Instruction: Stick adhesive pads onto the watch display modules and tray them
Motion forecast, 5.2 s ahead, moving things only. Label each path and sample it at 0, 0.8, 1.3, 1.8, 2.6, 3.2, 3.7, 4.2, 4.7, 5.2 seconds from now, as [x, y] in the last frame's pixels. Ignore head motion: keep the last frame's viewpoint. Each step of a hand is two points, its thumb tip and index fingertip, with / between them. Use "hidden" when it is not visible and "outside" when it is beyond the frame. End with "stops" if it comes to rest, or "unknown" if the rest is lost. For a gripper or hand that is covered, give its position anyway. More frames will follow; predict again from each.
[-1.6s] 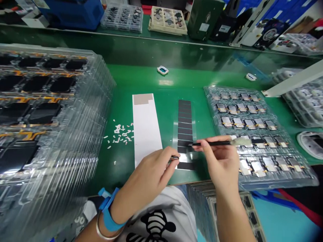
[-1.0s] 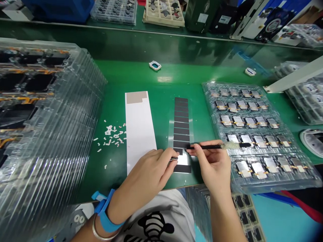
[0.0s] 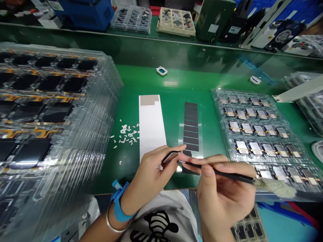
black tweezers with taped handle: [241, 178] [222, 176] [219, 176] [219, 179] [220, 176] [219, 171] [217, 169] [217, 171] stops
watch display module: [171, 157] [168, 153] [168, 152] [169, 151] stops
left hand: [177, 157]/[187, 148] [174, 157]/[179, 133] [170, 156]/[177, 131] [171, 156]/[177, 131] [172, 155]/[177, 131] [171, 155]/[177, 131] [172, 154]/[176, 130] [170, 154]/[176, 130] stops
right hand: [203, 164]/[217, 169] [190, 160]/[202, 166] [187, 160]/[199, 165] [184, 162]/[199, 166] [186, 161]/[201, 165] [189, 158]/[200, 162] [189, 155]/[200, 160] [188, 156]/[199, 160] [185, 159]/[196, 163] [186, 159]/[197, 163]

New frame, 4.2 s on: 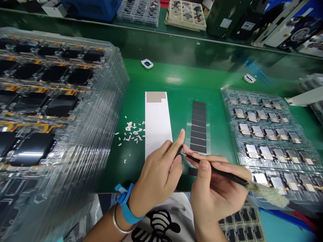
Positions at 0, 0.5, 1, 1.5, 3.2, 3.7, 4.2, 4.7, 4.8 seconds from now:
black tweezers with taped handle: [237, 179] [237, 182] [238, 180] [242, 178] hidden hidden [186, 146] [163, 157] [162, 158]
watch display module: [5, 145] [5, 145] [5, 145] hidden [4, 141] [74, 142] [120, 143] [152, 144] [152, 145]
left hand: [179, 155]/[186, 130] [179, 157]/[186, 130] [177, 154]/[188, 132] [177, 154]/[185, 134] outside unknown
right hand: [200, 160]/[216, 165] [197, 162]/[212, 169] [198, 162]/[213, 168] [209, 160]/[217, 163] unknown

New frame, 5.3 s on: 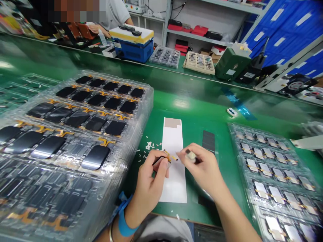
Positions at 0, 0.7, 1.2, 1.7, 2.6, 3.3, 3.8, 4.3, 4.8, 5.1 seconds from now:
black tweezers with taped handle: [192, 157] [191, 154] [192, 160] [195, 121] [198, 118] [212, 174] [211, 173] [211, 174] [213, 176] [251, 183]
watch display module: [160, 161] [165, 163] [166, 163] [177, 169] [176, 165] [170, 163] [170, 163] [170, 163] [168, 163] [173, 168]
small beige adhesive pad: hidden hidden hidden [177, 126] [176, 127] [174, 161] [173, 161] [173, 161] hidden hidden
left hand: [167, 158]/[168, 162] [170, 163]/[169, 163] [171, 162]/[168, 163] [180, 171]/[183, 169] [178, 167]/[179, 168] [169, 159]/[173, 159] [170, 159]/[172, 160] [169, 159]/[171, 159] [170, 159]/[168, 161] [181, 168]/[174, 166]
right hand: [178, 154]/[179, 160] [173, 160]/[172, 169] [173, 162]/[172, 168] [189, 116]/[190, 121] [186, 119]/[192, 120] [196, 165]/[204, 168] [195, 165]/[202, 168] [194, 165]/[202, 168] [196, 167]/[205, 170] [227, 171]/[236, 174]

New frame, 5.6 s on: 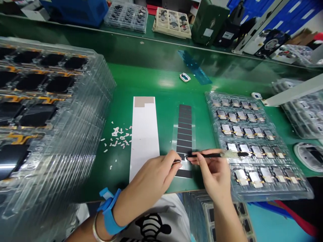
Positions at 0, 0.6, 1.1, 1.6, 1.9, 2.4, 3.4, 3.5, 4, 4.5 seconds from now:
black tweezers with taped handle: [216, 155] [216, 155] [239, 171] [219, 176] [213, 178] [210, 175] [207, 177] [209, 177] [210, 175] [208, 178]
watch display module: [176, 162] [176, 159] [171, 159] [162, 158] [161, 154] stops
left hand: [178, 162]/[180, 166] [178, 161]/[179, 164] [175, 159]/[183, 155] [167, 158]/[177, 144] [164, 157]/[171, 134] [162, 156]/[170, 133] stops
right hand: [199, 154]/[204, 153] [199, 155]/[203, 153] [211, 162]/[222, 165] [191, 164]/[202, 167] [185, 164]/[196, 169] [184, 162]/[194, 165] [179, 163]/[190, 168] [180, 163]/[191, 168] [183, 162]/[193, 166] [179, 163]/[188, 168]

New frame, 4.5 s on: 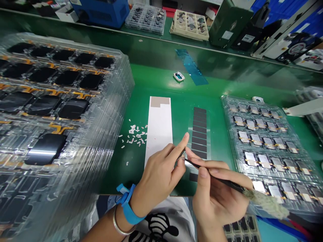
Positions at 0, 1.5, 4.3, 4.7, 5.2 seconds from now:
black tweezers with taped handle: [236, 186] [234, 170] [263, 137] [204, 159] [163, 159]
watch display module: [180, 156] [195, 164] hidden hidden hidden
watch display module: hidden hidden outside [163, 176] [152, 151]
left hand: [181, 156]/[189, 134] [187, 159]/[187, 174] outside [167, 177]/[173, 179] [160, 145]/[163, 147]
right hand: [200, 167]/[213, 174] [212, 164]/[202, 171] [245, 133]/[225, 135] [188, 153]/[183, 147] [173, 145]/[163, 141]

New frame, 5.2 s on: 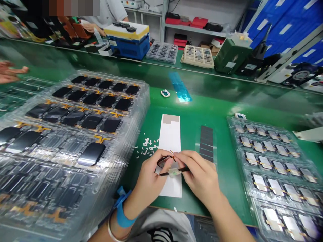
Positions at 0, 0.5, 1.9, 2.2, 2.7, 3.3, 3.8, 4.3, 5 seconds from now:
black tweezers with taped handle: [174, 172] [187, 141] [182, 150] [183, 153] [202, 137] [188, 114] [187, 114] [209, 160] [205, 164]
watch display module: [165, 163] [170, 176] [161, 162] [162, 162] [166, 162] [172, 164] [172, 164] [162, 160] [164, 161]
small beige adhesive pad: hidden hidden [168, 122] [168, 122] [168, 122] [168, 122] [167, 125] [173, 159] [168, 159]
left hand: [172, 159]/[174, 161] [179, 174]/[180, 178] [164, 161]/[163, 162] [165, 161]/[163, 162] [168, 159]/[168, 164] [175, 166]/[178, 164] [174, 165]/[178, 162] [161, 154]/[163, 154] [162, 157]/[167, 157]
right hand: [183, 160]/[175, 155] [174, 143]/[175, 147] [164, 160]/[166, 165] [167, 158]/[169, 165] [199, 133]/[189, 143] [175, 114]/[181, 115] [173, 115]/[180, 116] [192, 156]/[198, 156] [187, 159]/[193, 161]

